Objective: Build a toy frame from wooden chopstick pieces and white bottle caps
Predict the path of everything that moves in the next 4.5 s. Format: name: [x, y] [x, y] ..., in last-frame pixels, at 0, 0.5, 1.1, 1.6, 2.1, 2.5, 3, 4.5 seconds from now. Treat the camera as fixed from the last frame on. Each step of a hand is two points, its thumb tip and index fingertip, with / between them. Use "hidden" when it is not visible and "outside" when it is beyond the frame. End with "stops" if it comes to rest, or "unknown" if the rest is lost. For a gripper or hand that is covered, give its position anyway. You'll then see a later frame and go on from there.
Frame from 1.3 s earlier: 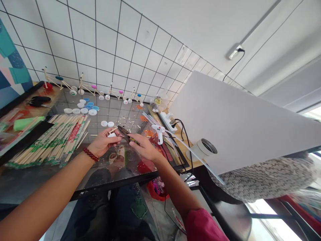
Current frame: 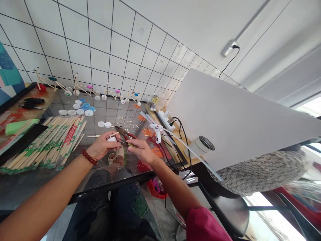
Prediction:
white bottle cap wheel with sticks attached: [112, 139] [112, 139] [111, 139] [109, 136] [105, 134] [107, 136] [111, 139] [110, 138]
left hand: [123, 145]/[118, 139] [123, 145]/[118, 139] [122, 146]/[118, 139] [122, 140]/[115, 136] [120, 136]/[110, 134] [121, 138]/[113, 137] [124, 144]/[118, 140] [122, 143]/[117, 140]
right hand: [126, 148]/[122, 145] [125, 147]/[122, 141] [124, 147]/[122, 143] [126, 145]/[125, 138] unknown

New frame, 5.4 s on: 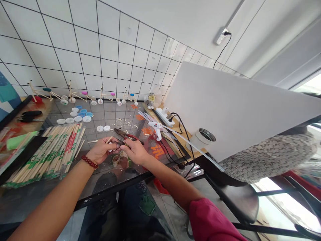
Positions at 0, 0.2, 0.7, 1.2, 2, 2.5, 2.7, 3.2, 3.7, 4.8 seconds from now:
yellow and black utility knife: [123, 143] [124, 143] [127, 143] [130, 145] [129, 150] [125, 149] [127, 143] [114, 141] [121, 137] [121, 142]
white bottle cap wheel with sticks attached: [109, 142] [108, 141] [109, 142] [110, 144] [112, 146] [112, 146] [111, 141] [101, 139] hidden [105, 134]
left hand: [122, 147]/[117, 144] [121, 146]/[117, 143] [123, 145]/[118, 142] [123, 149]/[119, 146] [123, 153]/[118, 149] [122, 153]/[118, 148] [119, 144]/[118, 139] [126, 147]/[125, 139] [114, 136]/[113, 138] [108, 131]/[103, 133]
right hand: [120, 147]/[123, 150] [120, 147]/[122, 145] [121, 146]/[123, 144] [127, 149]/[125, 146] [125, 154]/[128, 156] [122, 154]/[124, 155] [123, 146]/[125, 148] [111, 144]/[111, 146] [116, 139]/[117, 135] [120, 143]/[122, 129]

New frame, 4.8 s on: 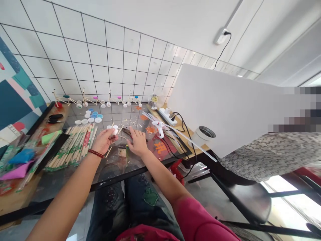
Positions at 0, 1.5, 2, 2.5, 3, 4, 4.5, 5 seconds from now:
yellow and black utility knife: [128, 139] [129, 149] stops
white bottle cap wheel with sticks attached: [115, 132] [96, 131] [100, 132] [102, 132] [108, 133] [105, 137] stops
short wooden chopstick piece: hidden hidden hidden hidden [119, 129] [112, 132] stops
left hand: [117, 129]/[113, 131] [94, 122]/[99, 126] [99, 124]/[105, 126] [104, 126]/[108, 127] [115, 131]/[114, 134] [112, 127]/[111, 132] [110, 131]/[108, 130] [109, 132]/[108, 130]
right hand: [127, 140]/[129, 128] [140, 132]/[136, 130] [143, 131]/[141, 129] [128, 137]/[127, 138] [120, 131]/[120, 133] [112, 133]/[115, 133] stops

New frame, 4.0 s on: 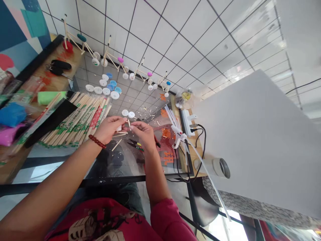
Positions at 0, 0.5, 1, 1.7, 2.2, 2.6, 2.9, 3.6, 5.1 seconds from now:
white bottle cap wheel with sticks attached: [119, 127] [118, 126] [118, 125] [118, 126] [117, 128] [118, 128] [118, 129] [117, 129] [130, 152]
left hand: [131, 118]/[127, 122] [126, 120]/[124, 119] [124, 120]/[124, 119] [125, 120]/[123, 119] [129, 122]/[126, 121] [130, 124]/[126, 122] [129, 123]/[127, 121] [128, 122]/[125, 122] [122, 157]/[130, 141]
right hand: [129, 126]/[130, 125] [130, 126]/[131, 125] [130, 125]/[132, 123] [129, 126]/[131, 124] [127, 127]/[128, 125] [127, 127]/[127, 126] [128, 127]/[128, 126] [126, 129]/[127, 127] [141, 151]/[137, 149]

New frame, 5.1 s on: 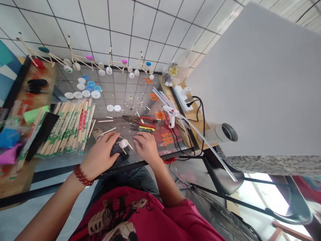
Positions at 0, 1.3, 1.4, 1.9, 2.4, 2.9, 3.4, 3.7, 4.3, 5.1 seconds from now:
white bottle cap wheel with sticks attached: [124, 144] [122, 140] [122, 141] [122, 143] [116, 137] [118, 126] [116, 126] stops
white hot glue gun: [171, 114] [171, 114] [171, 114] [171, 114] [171, 114] [171, 111] [153, 121] [139, 129] stops
left hand: [117, 150]/[121, 134] [126, 147]/[124, 133] [125, 148]/[124, 136] [122, 142]/[123, 146] [118, 134]/[119, 134] [119, 126]/[121, 125] [118, 125]/[119, 124] [119, 128]/[119, 126] stops
right hand: [136, 141]/[132, 140] [133, 141]/[131, 142] [134, 140]/[132, 142] [133, 139]/[131, 141] [158, 133]/[158, 133] [166, 114]/[168, 114] unknown

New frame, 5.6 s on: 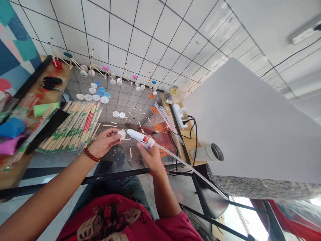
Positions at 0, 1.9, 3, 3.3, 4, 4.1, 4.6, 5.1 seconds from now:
white bottle cap wheel with sticks attached: [122, 135] [116, 130] [125, 138] [126, 138] [125, 137] [124, 137] [123, 144] [124, 144]
white hot glue gun: [141, 138] hidden [170, 130] stops
left hand: [123, 136]/[120, 132] [113, 130]/[116, 127] [128, 139]/[125, 134] [129, 139]/[125, 135] [128, 139]/[125, 134] [128, 138]/[124, 134] [128, 144]/[121, 141] [125, 147]/[120, 143]

